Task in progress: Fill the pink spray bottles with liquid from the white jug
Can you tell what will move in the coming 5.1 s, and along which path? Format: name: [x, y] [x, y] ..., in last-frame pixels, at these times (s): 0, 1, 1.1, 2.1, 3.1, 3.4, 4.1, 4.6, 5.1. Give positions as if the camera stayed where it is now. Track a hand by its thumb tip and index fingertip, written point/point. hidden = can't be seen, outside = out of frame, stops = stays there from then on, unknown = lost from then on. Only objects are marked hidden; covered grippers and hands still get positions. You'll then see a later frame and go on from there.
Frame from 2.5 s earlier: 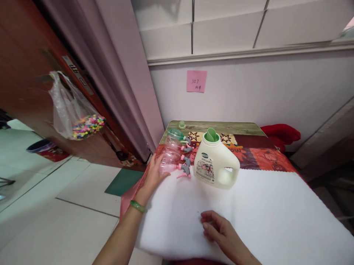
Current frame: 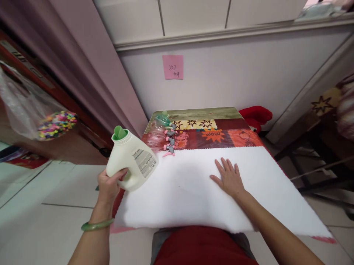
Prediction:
right hand: [212, 175]/[217, 161] [235, 168]/[242, 156] [242, 170]/[252, 157] [260, 184]/[269, 172] [219, 145]/[227, 135] [223, 143]/[229, 132] [203, 172]/[206, 157] [231, 160]/[240, 151] [223, 152]/[223, 153]

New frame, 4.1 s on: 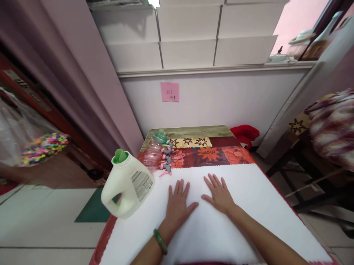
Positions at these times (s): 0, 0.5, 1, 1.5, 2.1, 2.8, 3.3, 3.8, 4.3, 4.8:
translucent pink spray bottle: [151, 163] [151, 163] [151, 163] [151, 163] [151, 163] [151, 163] [151, 163] [151, 163] [192, 178] [200, 188]
grey and pink spray head with tube: [166, 169] [166, 169] [166, 169] [166, 169] [166, 169] [166, 169] [166, 169] [175, 167] [190, 164] [205, 170]
left hand: [195, 204]/[189, 184] [196, 205]/[189, 186] [194, 189]/[192, 182] unknown
right hand: [203, 196]/[204, 178] [230, 181]/[237, 171] [222, 174]/[221, 175] [194, 174]/[190, 160] [208, 146]/[196, 167] [206, 146]/[199, 166] [204, 179]/[205, 188] [202, 182]/[205, 190] [204, 181]/[207, 174] [200, 181]/[202, 177]

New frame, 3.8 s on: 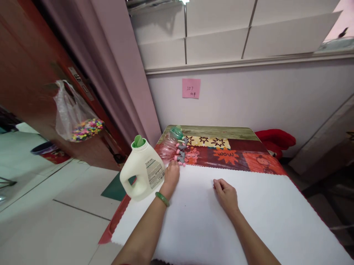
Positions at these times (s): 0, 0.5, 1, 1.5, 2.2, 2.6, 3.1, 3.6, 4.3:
translucent pink spray bottle: [166, 155] [204, 174] [212, 186] [207, 177] [208, 179] [208, 178] [209, 178] [209, 180] [206, 178]
grey and pink spray head with tube: [188, 161] [204, 159] [220, 169] [210, 166] [209, 162] [211, 163] [216, 164] [214, 161] [212, 160]
right hand: [215, 181]/[217, 191] [217, 180]/[221, 174] [212, 179]/[215, 176] [205, 171]/[208, 170] [201, 167]/[201, 169] [205, 169]/[214, 159] [235, 170]/[238, 166] [219, 167]/[250, 158] [207, 166]/[213, 167]

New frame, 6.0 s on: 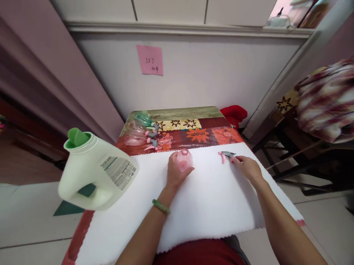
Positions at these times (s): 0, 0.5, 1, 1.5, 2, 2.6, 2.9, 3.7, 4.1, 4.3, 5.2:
white plastic jug with green spout: [97, 172] [97, 172] [97, 172] [97, 172] [97, 172] [110, 173] [130, 181] [125, 183] [119, 180] [118, 178] [127, 167]
left hand: [192, 168]/[178, 153] [194, 164]/[180, 150] [196, 162]/[181, 146] [142, 189]/[115, 185] [95, 195]/[63, 203] [89, 180]/[82, 184] [107, 183]/[100, 188] [108, 207]/[108, 189] [113, 203]/[104, 188] [110, 199]/[100, 186] [120, 187]/[104, 172]
right hand: [233, 158]/[235, 160] [222, 164]/[223, 163] [211, 171]/[212, 169] [201, 174]/[201, 174] [152, 170]/[151, 170] [150, 178]/[153, 161] [147, 191]/[146, 169] [147, 190]/[145, 171] [152, 178]/[146, 170] [163, 166]/[153, 160] [173, 158]/[170, 155]

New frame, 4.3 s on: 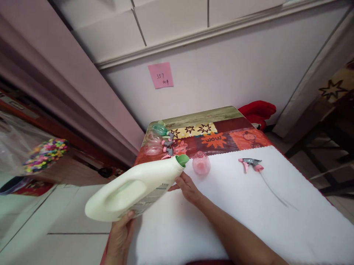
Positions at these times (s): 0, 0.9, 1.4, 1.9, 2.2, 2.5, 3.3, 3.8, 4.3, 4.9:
white plastic jug with green spout: [137, 189] [143, 180] [144, 178] [143, 177] stops
left hand: [134, 207]/[126, 194] [139, 197]/[128, 182] [140, 194]/[128, 177] [140, 193]/[127, 176] [139, 193]/[127, 176] [138, 194]/[129, 179] [138, 193]/[129, 178] [138, 193]/[128, 177] [140, 190]/[130, 176] [140, 190]/[132, 177]
right hand: [175, 178]/[167, 171] [185, 169]/[183, 165] [187, 167]/[184, 165] [187, 166]/[184, 164] stops

